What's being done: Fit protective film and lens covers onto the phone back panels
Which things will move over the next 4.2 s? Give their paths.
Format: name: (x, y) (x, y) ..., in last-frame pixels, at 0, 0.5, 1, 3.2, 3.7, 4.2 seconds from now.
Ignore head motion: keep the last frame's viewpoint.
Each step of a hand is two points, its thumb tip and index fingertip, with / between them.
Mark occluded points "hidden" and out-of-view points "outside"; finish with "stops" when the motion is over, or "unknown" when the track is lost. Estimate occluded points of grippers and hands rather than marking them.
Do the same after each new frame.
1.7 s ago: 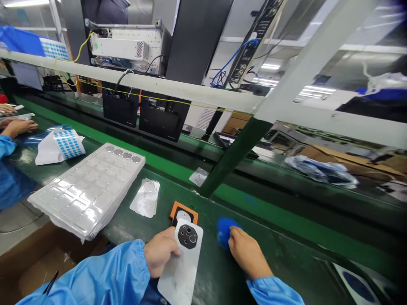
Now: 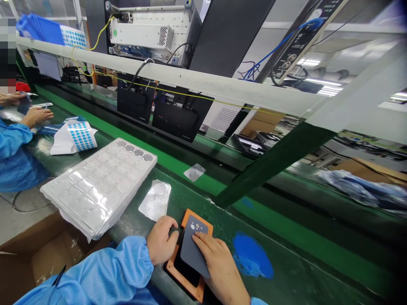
phone back panel: (195, 246) (193, 255) hidden hidden hidden hidden
left hand: (173, 233)/(179, 228) (188, 241)/(196, 240) (191, 247)/(192, 249) (155, 189)/(151, 183) unknown
right hand: (205, 254)/(191, 236) (203, 226)/(190, 219) (182, 204)/(181, 198) outside outside outside

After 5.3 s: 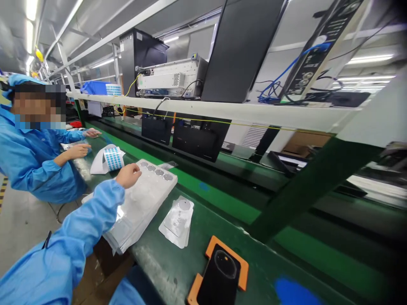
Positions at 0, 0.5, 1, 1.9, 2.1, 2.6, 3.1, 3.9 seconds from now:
round lens cover: (168, 177) (169, 176) (213, 217) (222, 261) (222, 261) (225, 265) (222, 262) (222, 262)
round blue protective film: hidden hidden outside outside outside outside outside (209, 286)
left hand: (141, 170)/(140, 171) (174, 173)/(172, 169) (210, 209)/(206, 204) (188, 243)/(194, 242) (207, 257)/(216, 255) (214, 269)/(220, 270) (238, 302)/(237, 287) (198, 304)/(213, 288)

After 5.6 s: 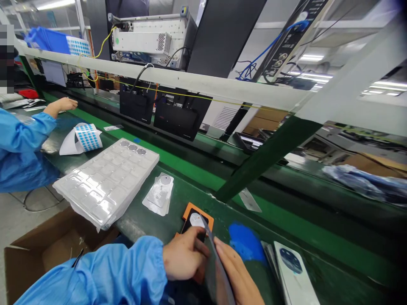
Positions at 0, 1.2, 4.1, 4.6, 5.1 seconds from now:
phone back panel: (215, 264) (195, 235) hidden hidden hidden
round lens cover: (141, 152) (141, 152) (142, 150) (195, 245) (198, 220)
left hand: (202, 259)/(208, 236) (178, 227)/(185, 223) (149, 143)/(146, 142) (197, 230)/(190, 225) (166, 211)/(166, 200)
right hand: (215, 264)/(211, 241) (206, 241)/(193, 226) unknown

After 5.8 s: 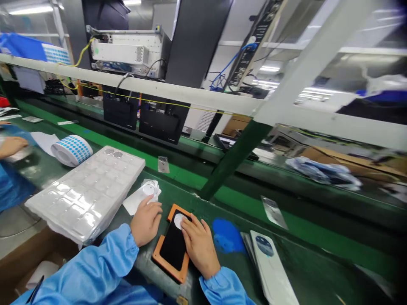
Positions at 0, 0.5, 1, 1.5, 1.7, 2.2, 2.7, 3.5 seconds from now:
phone back panel: (272, 268) (275, 273) (232, 274) (163, 275) stops
round blue protective film: (264, 246) (266, 247) (227, 244) (177, 241) (177, 243) (178, 246) stops
left hand: (158, 215)/(164, 213) (186, 241)/(191, 239) (197, 244)/(195, 236) (175, 265)/(183, 241) (172, 264)/(182, 243) (171, 266)/(182, 246) (172, 267)/(183, 246) (171, 265)/(184, 242)
right hand: (186, 230)/(181, 221) (277, 271)/(285, 288) unknown

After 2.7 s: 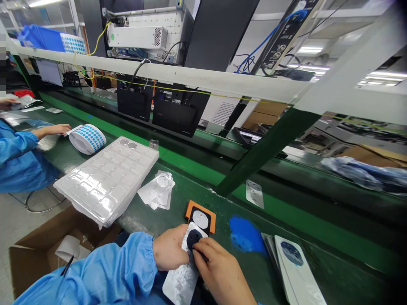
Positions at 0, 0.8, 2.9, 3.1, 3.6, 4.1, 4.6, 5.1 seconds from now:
phone back panel: (185, 267) (185, 265) (229, 246) (207, 231) (202, 230) (201, 230) (198, 234) (199, 244)
left hand: (187, 257)/(199, 240) (186, 256)/(200, 235) (190, 237)/(193, 226) (177, 226)/(182, 221) (178, 226)/(182, 222) (177, 226)/(182, 223) (194, 230)/(202, 224) (193, 233)/(192, 234)
right hand: (196, 249)/(190, 249) (196, 254)/(190, 250) (224, 247)/(219, 223) (217, 237)/(205, 219) (213, 241)/(199, 225) (214, 241)/(197, 226) (221, 244)/(197, 228) (183, 194)/(184, 188)

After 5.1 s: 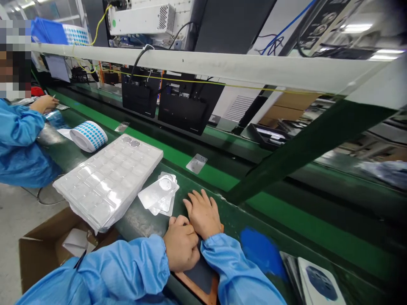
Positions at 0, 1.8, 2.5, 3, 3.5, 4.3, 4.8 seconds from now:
phone back panel: (323, 289) (323, 289) (323, 289) (323, 289) (323, 289) outside (264, 303)
round lens cover: (135, 143) (134, 144) (154, 182) (181, 231) (202, 232) (208, 236) (208, 238)
round blue protective film: (321, 283) (321, 283) (321, 283) (321, 283) (321, 283) (327, 286) (263, 270)
left hand: (195, 248)/(194, 249) (136, 141)/(133, 140) (142, 143)/(140, 140) (172, 221)/(172, 210) (179, 244)/(186, 237) (203, 252)/(212, 241) (205, 246)/(207, 241)

